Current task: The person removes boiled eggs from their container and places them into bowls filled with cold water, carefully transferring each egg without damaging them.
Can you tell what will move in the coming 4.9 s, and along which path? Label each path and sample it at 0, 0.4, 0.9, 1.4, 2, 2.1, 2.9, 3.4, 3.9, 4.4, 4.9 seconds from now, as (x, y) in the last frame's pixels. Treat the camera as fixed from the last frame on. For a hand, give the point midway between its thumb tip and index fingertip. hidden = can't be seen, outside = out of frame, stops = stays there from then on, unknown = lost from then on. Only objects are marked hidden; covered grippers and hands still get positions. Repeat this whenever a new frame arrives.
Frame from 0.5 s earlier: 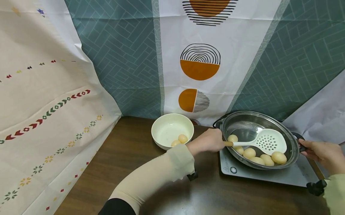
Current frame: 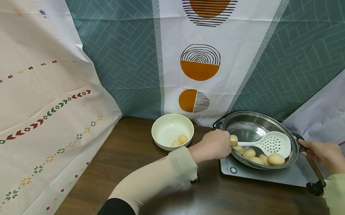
white slotted spoon with wooden handle: (264, 144) (261, 145) (258, 144) (252, 138) (261, 147) (261, 147) (255, 139) (252, 134) (248, 129) (240, 124) (234, 119)
pale brown egg: (275, 159) (274, 159) (271, 160) (270, 154) (277, 158) (276, 155) (268, 145) (266, 140) (261, 134) (254, 127) (247, 123)
left hand: (224, 148) (224, 150) (222, 149) (222, 146) (227, 149) (229, 149) (221, 145) (215, 141) (208, 138) (201, 134) (195, 133)

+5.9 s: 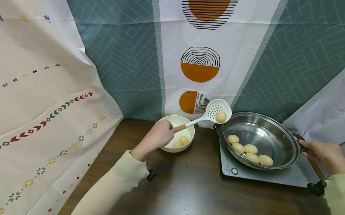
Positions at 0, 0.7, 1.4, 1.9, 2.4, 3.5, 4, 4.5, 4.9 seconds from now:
white slotted spoon with wooden handle: (209, 116) (182, 119) (168, 128) (169, 130) (169, 131) (168, 121) (187, 117) (216, 117) (239, 124)
pale brown egg: (221, 116) (193, 119) (179, 128) (181, 131) (181, 132) (187, 134) stops
left hand: (171, 133) (148, 138) (136, 147) (137, 148) (137, 147) (135, 141) (151, 137) (178, 133) (196, 136)

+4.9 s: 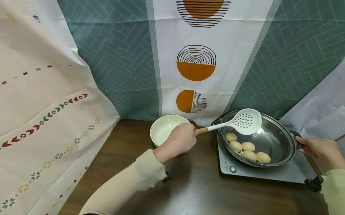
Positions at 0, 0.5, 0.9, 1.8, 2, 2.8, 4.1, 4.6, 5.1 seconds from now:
white slotted spoon with wooden handle: (236, 122) (247, 132) (254, 137) (263, 145) (261, 147) (256, 150) (250, 142) (243, 134) (234, 128)
pale brown egg: (263, 158) (263, 158) (263, 158) (262, 159) (260, 159) (271, 158) (264, 148) (258, 139) (247, 130)
left hand: (194, 136) (204, 143) (212, 144) (220, 148) (220, 151) (215, 154) (206, 146) (201, 140) (192, 137)

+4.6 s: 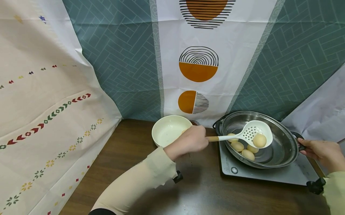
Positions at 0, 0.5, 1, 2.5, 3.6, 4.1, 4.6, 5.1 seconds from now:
white slotted spoon with wooden handle: (245, 135) (236, 128) (224, 122) (191, 118) (167, 127) (165, 130) stops
pale brown egg: (259, 140) (249, 131) (236, 124) (202, 117) (177, 126) (176, 130) stops
left hand: (203, 141) (194, 138) (183, 135) (155, 136) (135, 145) stops

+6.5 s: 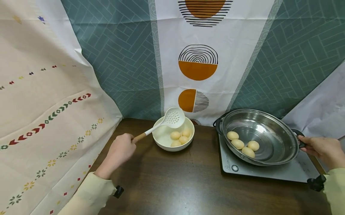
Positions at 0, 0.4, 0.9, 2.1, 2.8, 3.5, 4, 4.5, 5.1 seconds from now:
white slotted spoon with wooden handle: (166, 122) (174, 119) (193, 112) (237, 119) (244, 131) (253, 139) (254, 145) (256, 147) (256, 147)
pale brown egg: (253, 146) (253, 146) (253, 146) (253, 146) (253, 146) (260, 156) (261, 158) (264, 158) (269, 157)
left hand: (134, 142) (140, 140) (157, 134) (198, 134) (208, 141) (215, 148) (216, 152) (215, 153) (212, 148)

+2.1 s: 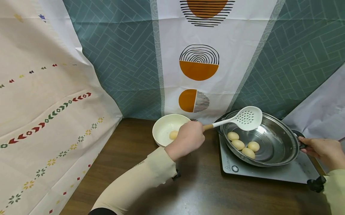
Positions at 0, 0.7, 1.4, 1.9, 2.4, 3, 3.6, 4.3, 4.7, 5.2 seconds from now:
white slotted spoon with wooden handle: (238, 119) (245, 131) (254, 140) (255, 145) (256, 148) (257, 147) (255, 144) (249, 132) (241, 125) (230, 116)
pale brown egg: (253, 146) (253, 146) (261, 157) (262, 158) (264, 159) (269, 157) (267, 151) (261, 138) (254, 129) (243, 120)
left hand: (199, 134) (208, 142) (216, 149) (217, 152) (216, 153) (212, 148) (210, 147) (204, 140) (198, 136) (189, 132)

